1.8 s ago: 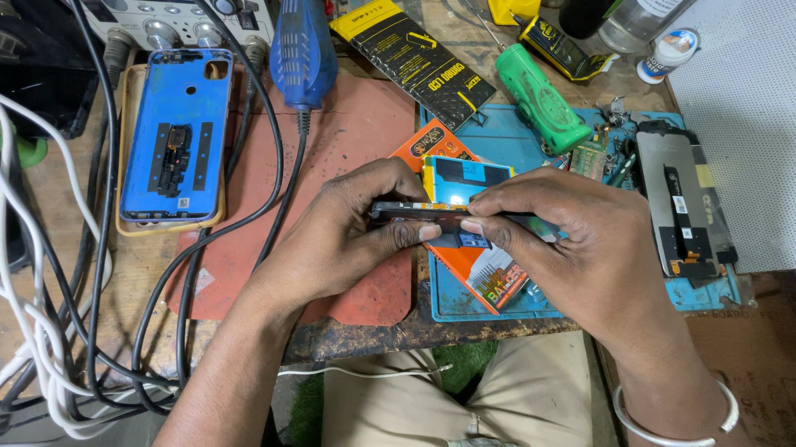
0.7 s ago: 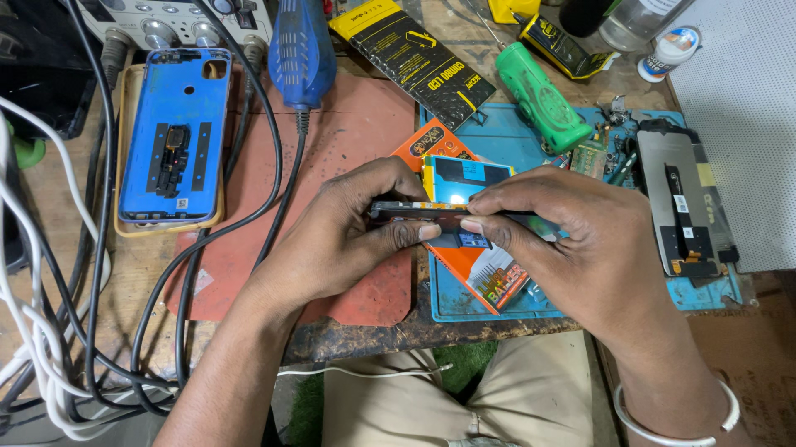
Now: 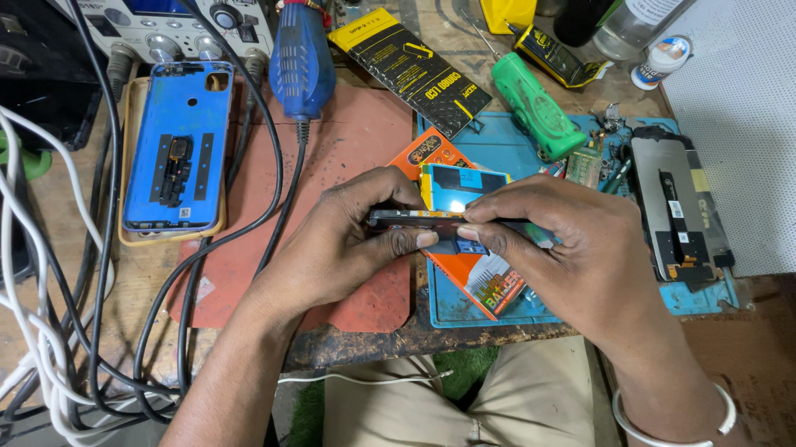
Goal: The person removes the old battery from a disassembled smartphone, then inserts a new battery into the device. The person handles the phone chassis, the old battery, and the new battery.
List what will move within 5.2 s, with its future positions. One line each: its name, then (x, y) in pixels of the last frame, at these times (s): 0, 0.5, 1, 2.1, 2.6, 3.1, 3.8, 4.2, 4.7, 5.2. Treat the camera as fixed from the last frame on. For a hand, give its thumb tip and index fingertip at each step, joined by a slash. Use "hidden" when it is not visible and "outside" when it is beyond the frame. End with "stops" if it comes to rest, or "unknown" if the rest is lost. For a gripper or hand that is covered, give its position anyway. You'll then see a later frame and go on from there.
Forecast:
disassembled black smartphone chassis: (458, 223) (463, 223) (459, 252) (471, 211) (473, 211) (474, 216) (449, 228) (405, 237) (321, 245) (302, 250)
blue battery with yellow edges: (465, 189) (465, 191) (466, 202) (468, 176) (469, 176) (467, 179) (453, 196) (429, 198) (379, 202) (365, 203)
white charging cable: (367, 381) (367, 381) (367, 381) (367, 381) (367, 381) (360, 371) (379, 428) (413, 362) (428, 363) (429, 363)
left hand: (430, 240)/(414, 225) (433, 244)/(417, 226) (417, 268)/(417, 234) (415, 229)/(411, 193) (416, 227)/(414, 192) (410, 233)/(411, 200) (380, 237)/(390, 208) (342, 235)/(347, 209) (278, 239)/(270, 213) (265, 240)/(255, 208)
right hand: (475, 236)/(481, 212) (477, 242)/(486, 208) (505, 278)/(502, 234) (506, 232)/(512, 199) (540, 202)/(565, 158) (439, 354)/(440, 350) (492, 398)/(518, 384) (536, 297)/(546, 274) (490, 307)/(507, 285) (485, 306)/(503, 286)

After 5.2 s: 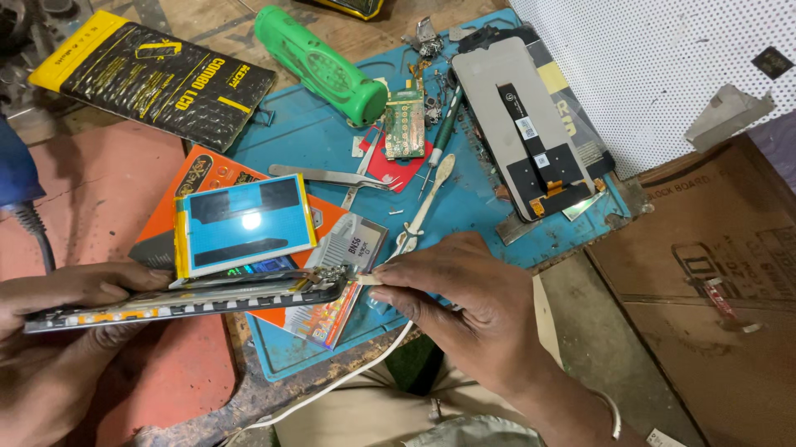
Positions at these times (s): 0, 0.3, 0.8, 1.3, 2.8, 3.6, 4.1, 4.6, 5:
disassembled black smartphone chassis: (189, 304) (210, 290) (285, 245) (321, 224) (348, 221) (344, 283) (335, 290) stops
blue battery with yellow edges: (245, 225) (259, 219) (292, 199) (308, 187) (315, 185) (314, 217) (317, 218) (332, 214) (338, 213)
white charging cable: (333, 386) (339, 382) (330, 387) (354, 361) (375, 348) (322, 393) (307, 408) stops
left hand: (137, 314)/(106, 288) (149, 305)/(136, 281) (216, 276)/(205, 241) (258, 254)/(247, 224) (284, 245)/(270, 205) (266, 307)/(236, 265) (270, 313)/(245, 276) (279, 313)/(254, 279) (276, 319)/(246, 284)
right hand: (382, 300)/(387, 275) (399, 285)/(393, 260) (429, 250)/(426, 231) (461, 217)/(459, 188) (551, 192)/(531, 147) (466, 280)/(464, 253) (435, 218)/(427, 165) (358, 246)/(346, 162) (375, 242)/(337, 158)

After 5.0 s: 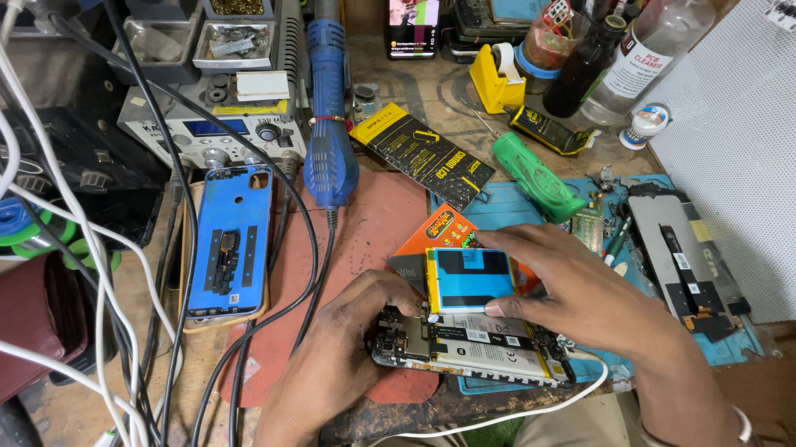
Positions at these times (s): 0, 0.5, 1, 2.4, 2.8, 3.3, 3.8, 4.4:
disassembled black smartphone chassis: (470, 346) (473, 349) (474, 352) (492, 328) (481, 334) (474, 340) stops
blue battery with yellow edges: (470, 279) (499, 299) (503, 316) (488, 273) (483, 274) (477, 276) stops
left hand: (406, 352)/(406, 312) (408, 349)/(408, 315) (407, 351)/(421, 314) (417, 333)/(439, 297) (406, 337)/(431, 303) (398, 340)/(423, 305) (392, 344)/(418, 309) (403, 336)/(418, 306)
right hand: (496, 314)/(483, 236) (516, 312)/(514, 285) (539, 332)/(526, 303) (612, 254)/(579, 246) (553, 397)/(569, 321) (545, 375)/(553, 316) (557, 371)/(543, 318) (553, 361)/(538, 317)

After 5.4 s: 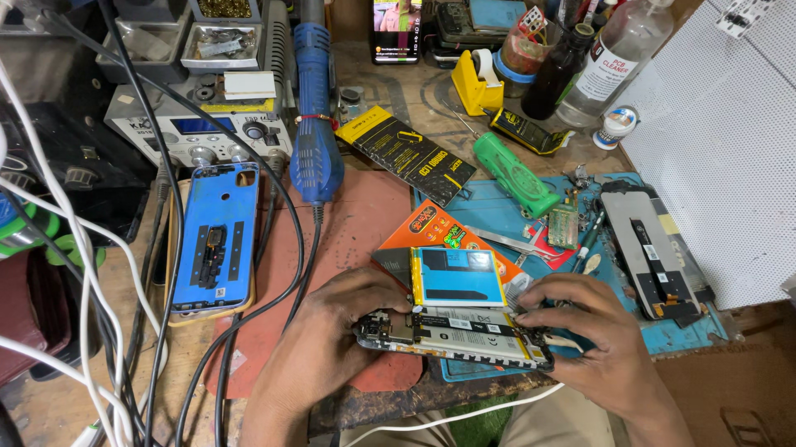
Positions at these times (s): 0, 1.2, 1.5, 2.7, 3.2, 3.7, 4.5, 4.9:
disassembled black smartphone chassis: (453, 338) (442, 347) (435, 359) (416, 375) (416, 373) (418, 368) (490, 329) (496, 309)
blue battery with yellow edges: (458, 277) (451, 283) (445, 289) (434, 299) (434, 298) (437, 297) (469, 282) (477, 270)
left hand: (383, 340)/(402, 305) (381, 348)/(391, 310) (373, 357)/(382, 321) (357, 365)/(364, 338) (358, 366)/(362, 336) (354, 364)/(367, 333) (396, 349)/(412, 307) (412, 322)/(421, 292)
right hand: (547, 359)/(525, 320) (534, 366)/(522, 326) (525, 371)/(519, 320) (518, 388)/(502, 339) (517, 381)/(509, 342) (519, 381)/(513, 347) (553, 352)/(541, 308) (553, 326)/(548, 291)

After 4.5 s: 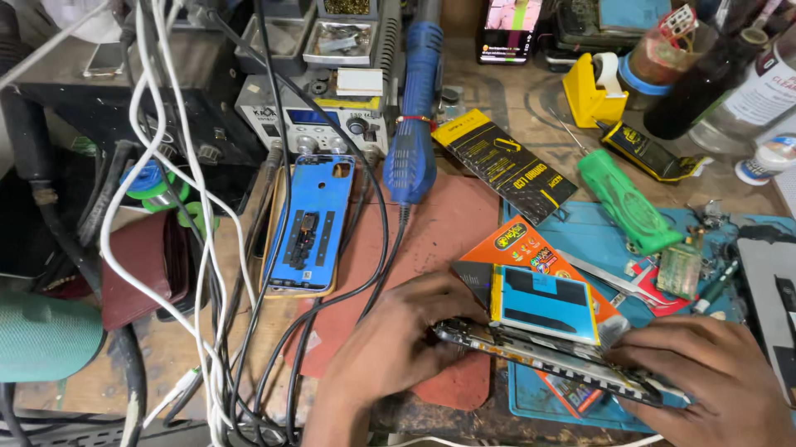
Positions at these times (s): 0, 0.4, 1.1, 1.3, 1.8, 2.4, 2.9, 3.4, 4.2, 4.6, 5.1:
disassembled black smartphone chassis: (560, 360) (572, 341) (571, 310) (562, 305) (550, 305) (534, 303) (502, 303) (468, 295) (478, 301) (522, 305) (517, 304)
blue battery with yellow edges: (544, 304) (556, 294) (558, 275) (553, 272) (543, 271) (534, 269) (517, 269) (499, 266) (505, 270) (525, 270) (524, 269)
left hand: (455, 359)/(479, 321) (476, 335)/(491, 307) (498, 320)/(495, 289) (493, 321)/(502, 282) (486, 325)/(497, 278) (473, 319)/(485, 294) (449, 318)/(460, 292) (419, 313)/(425, 292) (435, 320)/(439, 298) (463, 320)/(471, 290) (465, 319)/(476, 289)
right hand: (630, 401)/(624, 349) (637, 373)/(637, 333) (637, 351)/(637, 318) (625, 349)/(623, 320) (614, 349)/(611, 323) (600, 347)/(598, 320) (577, 352)/(582, 319) (555, 350)/(563, 322) (560, 354)/(567, 329) (585, 350)/(589, 329) (588, 350)/(590, 325)

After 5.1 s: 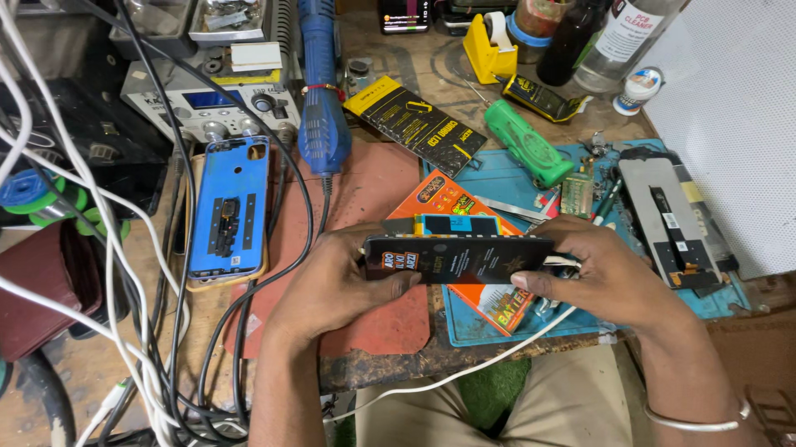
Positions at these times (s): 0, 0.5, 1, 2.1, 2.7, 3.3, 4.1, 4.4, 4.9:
left hand: (410, 282)/(416, 252) (411, 284)/(416, 253) (409, 283)/(415, 254) (408, 283)/(412, 255) (402, 283)/(404, 262) stops
right hand: (523, 289)/(523, 267) (522, 288)/(523, 269) (520, 287)/(523, 271) (517, 288)/(521, 270) (512, 289)/(517, 269) stops

